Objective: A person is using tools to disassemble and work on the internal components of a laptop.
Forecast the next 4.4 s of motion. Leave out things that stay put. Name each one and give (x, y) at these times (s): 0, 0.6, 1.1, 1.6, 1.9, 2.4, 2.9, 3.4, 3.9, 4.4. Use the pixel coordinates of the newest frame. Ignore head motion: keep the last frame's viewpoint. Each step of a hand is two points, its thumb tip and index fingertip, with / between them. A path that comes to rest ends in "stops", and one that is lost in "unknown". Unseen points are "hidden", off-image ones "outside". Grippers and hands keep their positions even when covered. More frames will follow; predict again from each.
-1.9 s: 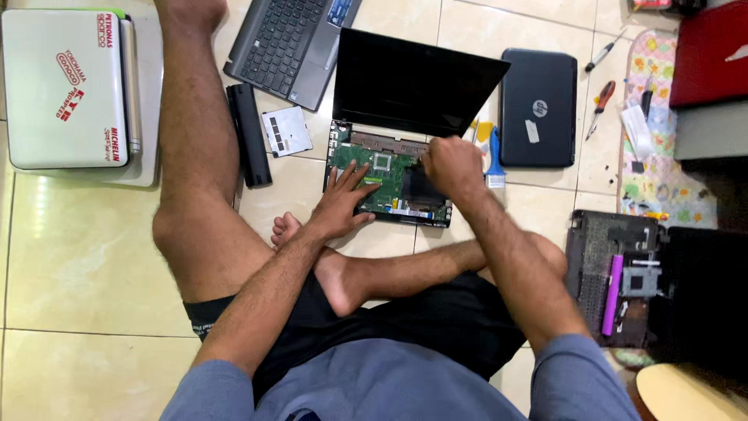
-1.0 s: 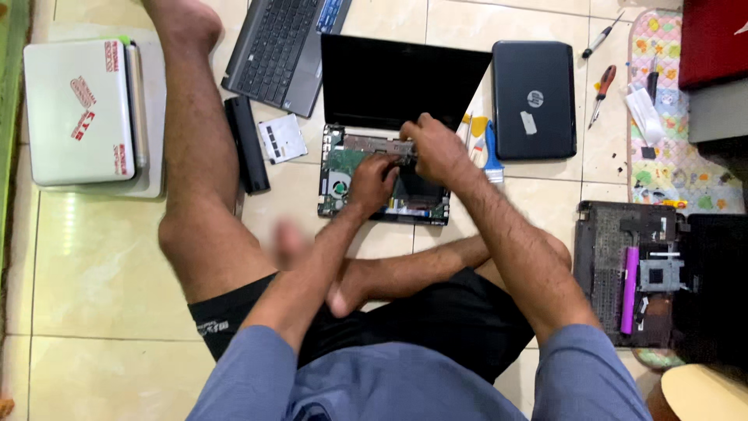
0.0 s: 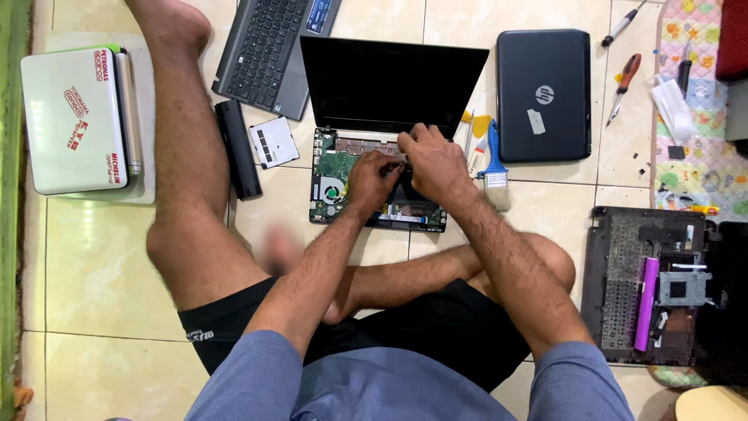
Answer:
black and silver screwdriver: (403, 161) (454, 165) (418, 185) (414, 185) (434, 172) (432, 161) (413, 161) (404, 158) (403, 156) (419, 161)
left hand: (399, 173)/(399, 163) (391, 149)/(391, 158) (289, 144)/(286, 144) (300, 147)/(307, 154) (374, 215)/(375, 182) (377, 217)/(376, 182) (376, 216)/(376, 180) (376, 218)/(377, 182) (375, 217)/(376, 181) (375, 207)/(374, 179)
right hand: (411, 164)/(404, 152) (438, 160)/(442, 155) (426, 178)/(428, 176) (421, 179)/(424, 176) (429, 171)/(438, 162) (431, 162)/(435, 156) (413, 157)/(424, 156) (407, 162)/(407, 143) (406, 155)/(409, 145) (418, 169)/(416, 158)

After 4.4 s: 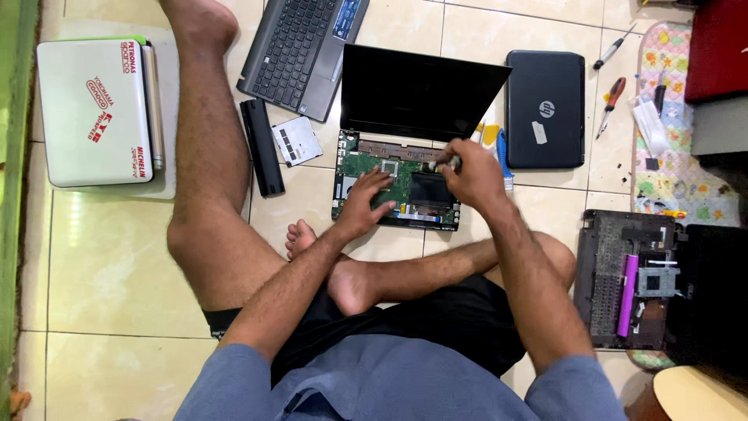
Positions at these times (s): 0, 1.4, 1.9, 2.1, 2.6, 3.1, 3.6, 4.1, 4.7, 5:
black and silver screwdriver: (445, 164) (439, 193) (438, 188) (436, 189) (435, 187) (471, 171) (431, 165) (424, 163) (490, 181) (454, 197)
left hand: (397, 206)/(395, 180) (390, 190)/(391, 187) (310, 149)/(306, 146) (305, 153)/(298, 152) (303, 149)/(305, 146) (395, 212)/(392, 175) (395, 212)/(390, 176) (396, 212)/(392, 175) (395, 211)/(391, 176) (393, 219)/(393, 175)
right hand: (444, 171)/(443, 161) (431, 188)/(434, 184) (438, 186)/(439, 182) (437, 187)/(439, 183) (436, 186)/(437, 182) (472, 154)/(475, 156) (423, 172)/(429, 161) (429, 176)/(431, 167) (480, 176)/(475, 174) (448, 195)/(447, 197)

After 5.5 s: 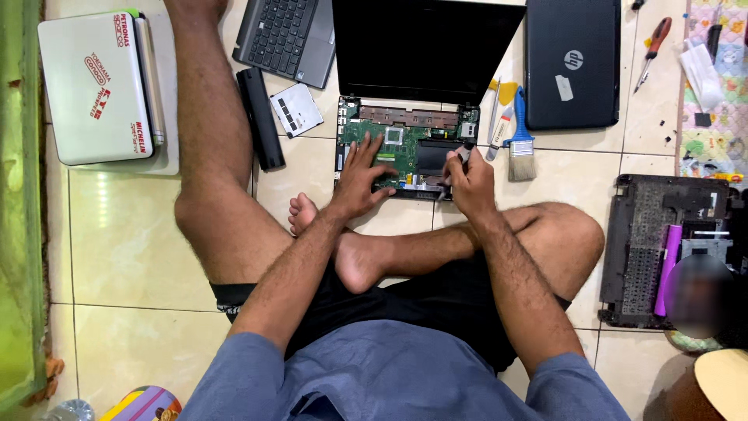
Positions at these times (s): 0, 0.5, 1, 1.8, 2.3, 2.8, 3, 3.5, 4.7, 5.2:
black and silver screwdriver: (457, 161) (425, 177) (418, 177) (418, 182) (417, 181) (431, 186) (440, 170) (434, 172) (449, 185) (448, 185)
white ribbon cable with blue ends: (428, 187) (428, 187) hidden hidden hidden (423, 188) (425, 185) (431, 197) (429, 203) (429, 203)
left hand: (398, 193)/(398, 173) (396, 192)/(401, 172) (406, 179)/(401, 179) (396, 181)/(401, 179) (394, 187)/(400, 180) (413, 199)/(417, 184) (419, 206)/(419, 181) (412, 202)/(416, 177) (420, 216)/(421, 207) (420, 214)/(422, 207)
right hand: (447, 153)/(445, 166) (425, 187)/(430, 183) (419, 188)/(418, 178) (418, 194)/(420, 183) (417, 193)/(419, 184) (432, 199)/(436, 193) (433, 186)/(438, 173) (432, 186)/(435, 180) (444, 182)/(445, 180) (442, 183)/(444, 179)

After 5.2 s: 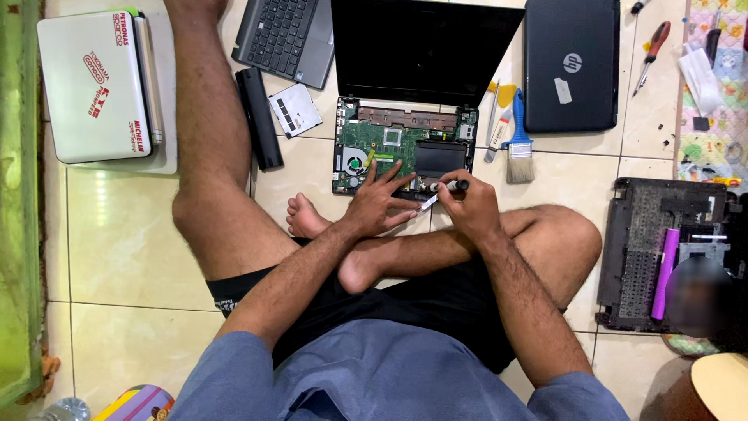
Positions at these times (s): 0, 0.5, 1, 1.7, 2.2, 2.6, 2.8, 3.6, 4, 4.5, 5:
black and silver screwdriver: (446, 186) (432, 184) (421, 187) (425, 188) (436, 191) (455, 193) (461, 190) (431, 175) (434, 172) (435, 172) (442, 171)
white ribbon cable with blue ends: (429, 202) (429, 202) (429, 202) (429, 202) (429, 202) (424, 198) (422, 196) (414, 188) stops
left hand: (418, 215)/(420, 208) (418, 214)/(419, 208) (417, 213)/(416, 209) (417, 214)/(417, 209) (417, 216)/(416, 207) (413, 198)/(413, 192) (413, 197)/(409, 195) (325, 120)/(323, 120) (301, 125)/(298, 120) (395, 161)/(397, 154) (424, 175)/(422, 175)
right hand: (441, 184)/(442, 180) (429, 190)/(436, 188) (438, 196)/(423, 188) (434, 195)/(430, 193) (439, 196)/(440, 190) (449, 193)/(457, 184) (448, 189)/(459, 179) (419, 177)/(426, 181) (424, 180)/(429, 181) (419, 181)/(423, 179) (427, 178)/(432, 175)

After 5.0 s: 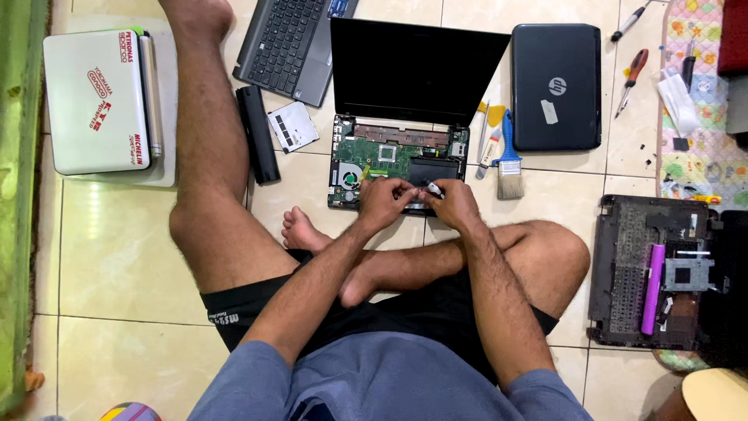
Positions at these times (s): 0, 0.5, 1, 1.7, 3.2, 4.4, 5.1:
black and silver screwdriver: (434, 188) (437, 189) (428, 195) (427, 197) (364, 175) (370, 179) hidden
small circuit board with metal port: (418, 196) (415, 195) (310, 143) (299, 158) stops
left hand: (416, 191)/(414, 192) (414, 191)/(413, 190) (308, 141)/(306, 139) (343, 200)/(343, 188) (344, 199)/(338, 189) (344, 200)/(333, 171) (346, 200)/(334, 170)
right hand: (419, 195)/(423, 192) (425, 194)/(429, 191) (422, 208)/(427, 198) (419, 208)/(427, 199) (362, 187)/(366, 181) (360, 179)/(361, 174) (365, 188)/(354, 192)

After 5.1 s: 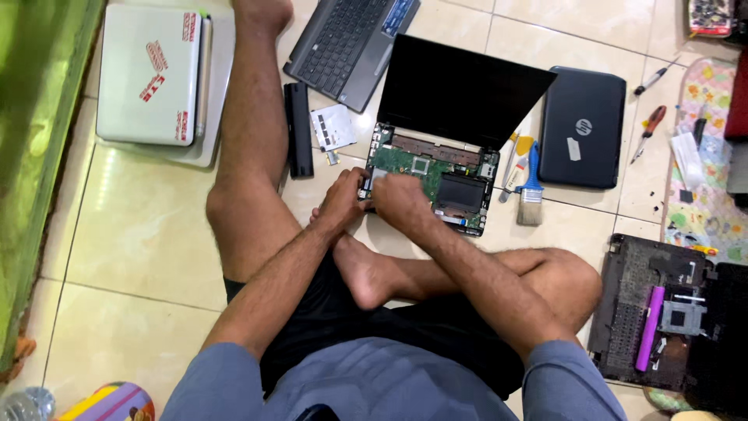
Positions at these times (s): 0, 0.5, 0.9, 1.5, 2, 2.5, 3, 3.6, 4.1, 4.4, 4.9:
black and silver screwdriver: hidden hidden hidden (362, 193) (364, 193) (382, 186) (431, 202) (414, 201) stops
left hand: (375, 204)/(367, 174) (368, 201)/(365, 182) (372, 206)/(364, 187) (370, 201)/(362, 192) (372, 199)/(360, 195) (370, 197)/(371, 192) stops
right hand: (397, 196)/(386, 198) (366, 190)/(366, 186) (372, 203)/(368, 181) (371, 201)/(365, 182) (375, 204)/(370, 182) (383, 189)/(384, 184) (431, 200)/(435, 197) (410, 197)/(413, 195) stops

